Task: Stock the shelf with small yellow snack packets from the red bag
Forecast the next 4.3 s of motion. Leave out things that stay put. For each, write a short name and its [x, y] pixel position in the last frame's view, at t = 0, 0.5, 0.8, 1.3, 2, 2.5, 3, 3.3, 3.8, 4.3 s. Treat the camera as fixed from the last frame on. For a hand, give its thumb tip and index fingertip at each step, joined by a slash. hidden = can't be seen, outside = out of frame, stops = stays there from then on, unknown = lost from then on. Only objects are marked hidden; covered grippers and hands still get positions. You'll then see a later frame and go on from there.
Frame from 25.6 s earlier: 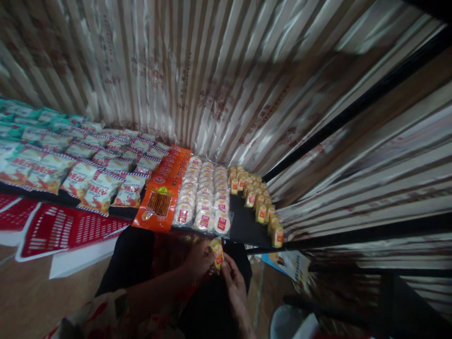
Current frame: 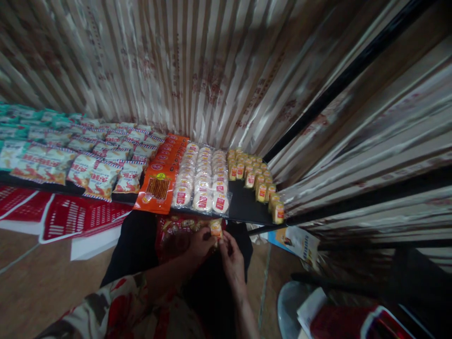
small yellow snack packet: [216, 229] [241, 220] [250, 212] [257, 203] [265, 200] stops
right hand: [221, 239]/[222, 231] [245, 232]/[244, 231] [249, 230]/[249, 223] [254, 222]/[254, 214] [261, 217]/[262, 210] stops

